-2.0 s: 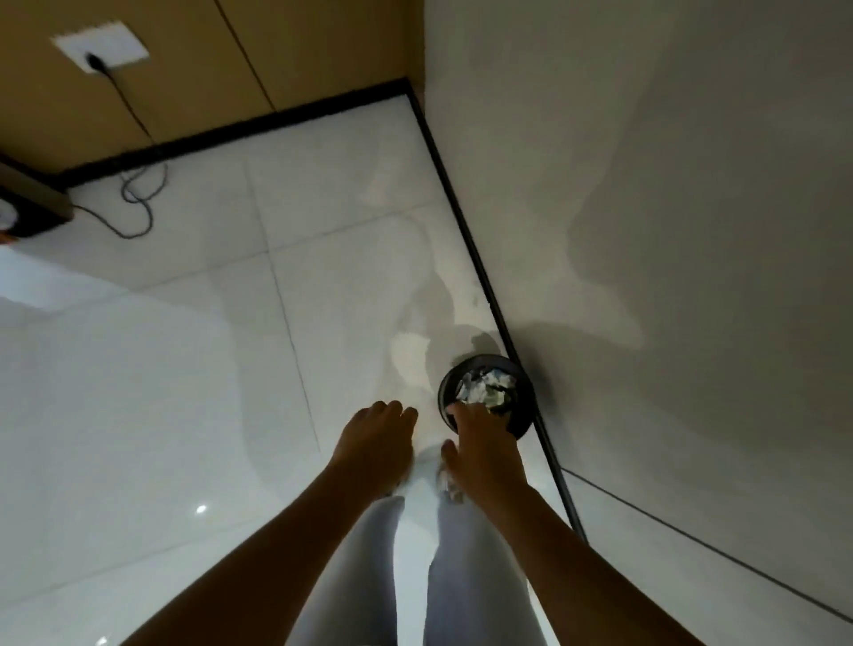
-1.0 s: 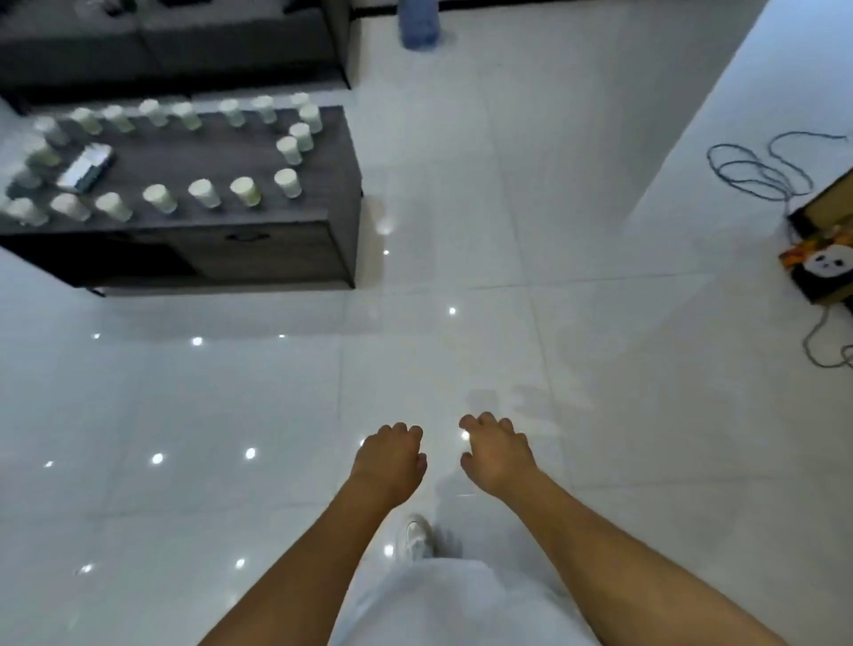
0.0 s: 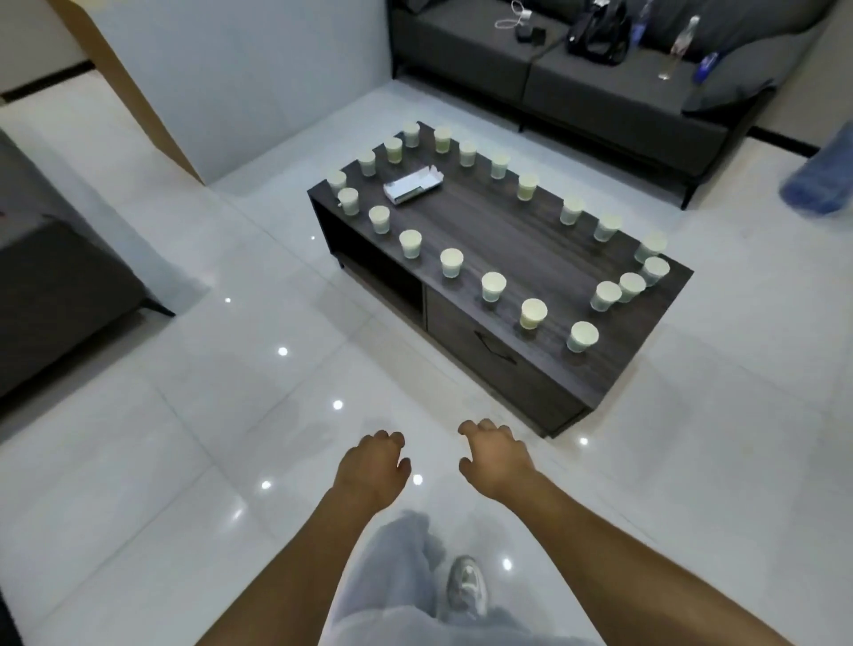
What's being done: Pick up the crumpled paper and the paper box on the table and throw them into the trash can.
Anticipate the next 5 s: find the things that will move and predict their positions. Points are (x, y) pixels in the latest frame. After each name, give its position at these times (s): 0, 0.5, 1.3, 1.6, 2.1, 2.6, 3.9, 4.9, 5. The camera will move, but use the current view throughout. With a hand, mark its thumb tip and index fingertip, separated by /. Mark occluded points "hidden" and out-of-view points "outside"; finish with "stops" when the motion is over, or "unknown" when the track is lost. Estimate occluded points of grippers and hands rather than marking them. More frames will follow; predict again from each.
left hand: (406, 450)/(400, 438) (359, 257)/(356, 256) (340, 148)/(338, 154) (319, 141)/(317, 148) (321, 163)/(321, 168) (336, 201)/(343, 196) (335, 195)/(342, 194) (378, 168)/(383, 169) (379, 168)/(384, 169)
right hand: (468, 454)/(463, 427) (406, 269)/(408, 259) (381, 153)/(383, 150) (356, 140)/(360, 140) (353, 156)/(358, 157) (360, 186)/(364, 186) (366, 188)/(369, 187) (402, 178)/(427, 177) (403, 180)/(428, 179)

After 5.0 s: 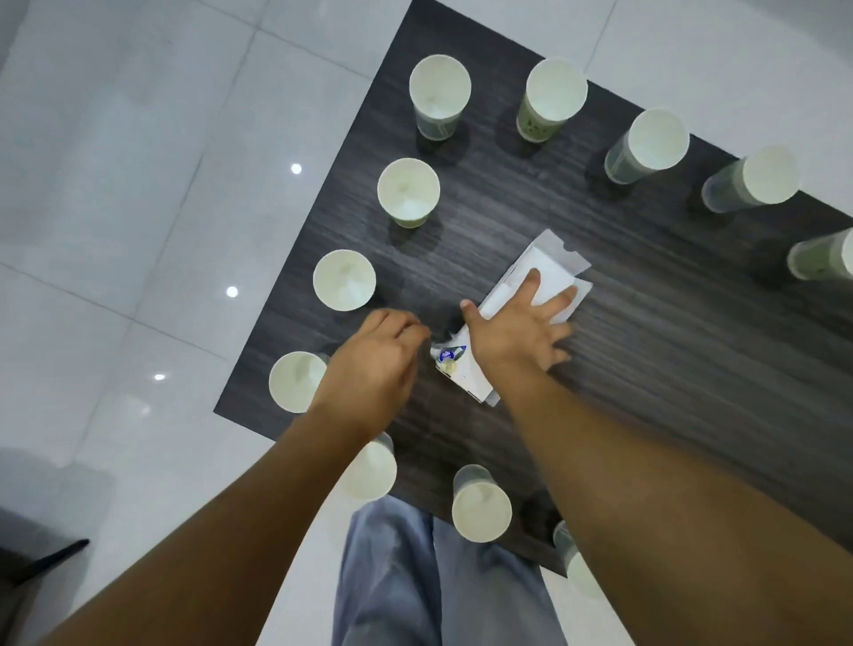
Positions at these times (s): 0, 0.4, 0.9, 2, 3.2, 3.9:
white paper box: (513, 314) (525, 329) (631, 473) outside outside outside
left hand: (413, 348)/(424, 327) (433, 328)/(448, 306) (523, 460)/(554, 422) outside outside outside
right hand: (464, 300)/(535, 270) (480, 333)/(525, 300) (569, 518)/(619, 450) outside outside outside

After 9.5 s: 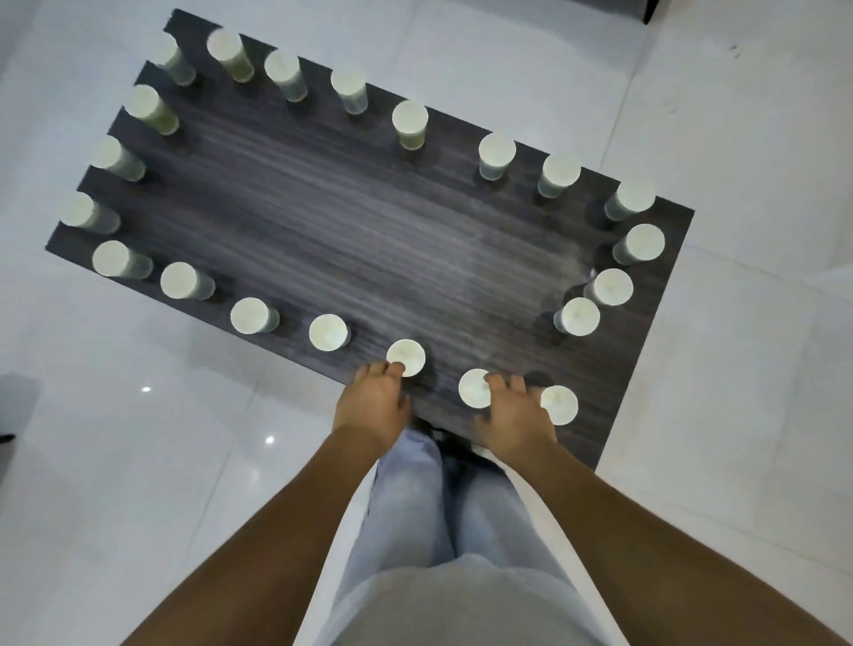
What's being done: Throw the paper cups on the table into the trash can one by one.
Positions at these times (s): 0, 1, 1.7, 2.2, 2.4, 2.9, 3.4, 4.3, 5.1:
blue-grey paper cup: (405, 357) (431, 366) (405, 407) outside outside outside outside outside outside
green paper cup: (476, 388) (489, 392) (486, 470) outside outside outside outside outside outside
left hand: (402, 388)/(397, 364) (429, 386)/(447, 351) (395, 430)/(434, 389) outside outside outside outside outside outside
right hand: (482, 413)/(488, 377) (486, 409)/(486, 374) (467, 491)/(499, 449) outside outside outside outside outside outside

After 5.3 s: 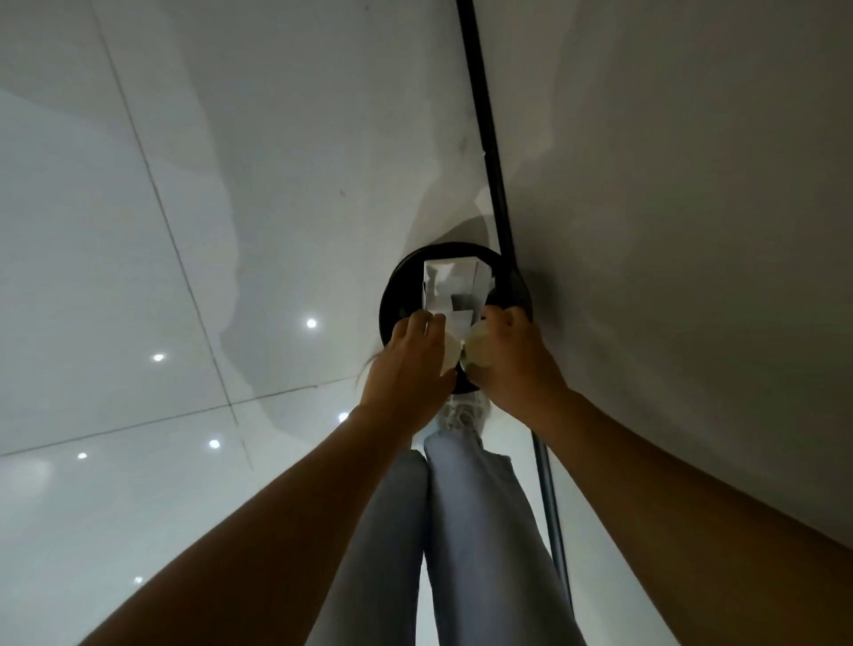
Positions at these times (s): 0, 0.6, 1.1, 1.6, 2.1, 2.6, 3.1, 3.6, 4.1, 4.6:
left hand: (459, 369)/(439, 312) (453, 366)/(433, 316) (290, 520)/(257, 425) unknown
right hand: (462, 365)/(481, 310) (465, 359)/(475, 314) (448, 489)/(435, 403) unknown

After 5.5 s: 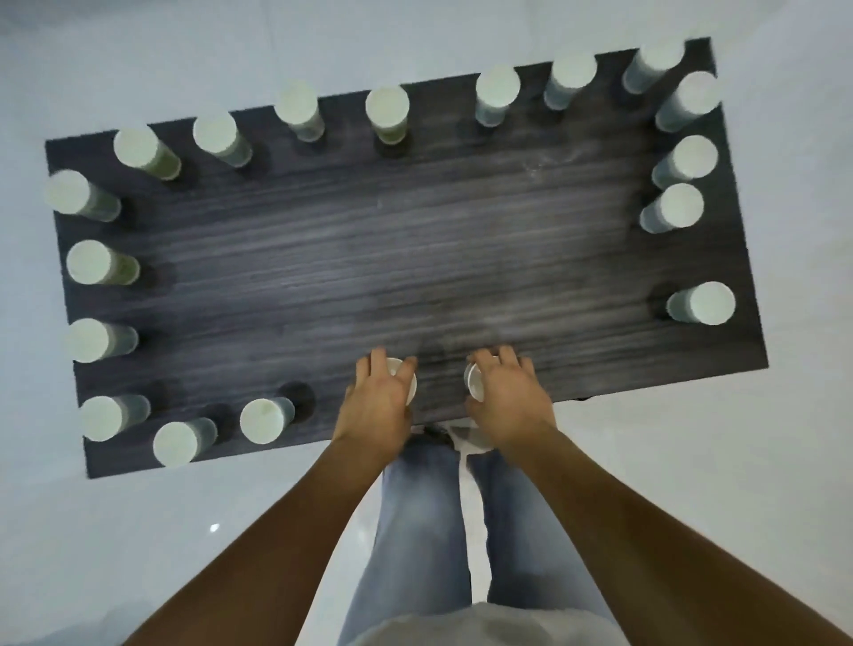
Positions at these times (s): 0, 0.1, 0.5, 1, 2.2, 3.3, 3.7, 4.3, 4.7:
blue-grey paper cup: (400, 381) (434, 378) (703, 493) outside outside outside outside outside outside
blue-grey paper cup: (477, 381) (521, 389) (801, 575) outside outside outside outside outside outside
left hand: (404, 404)/(410, 352) (436, 405)/(446, 352) (693, 523)/(725, 469) outside outside outside outside outside outside
right hand: (472, 394)/(472, 354) (512, 403)/(523, 358) (785, 590)/(817, 548) outside outside outside outside outside outside

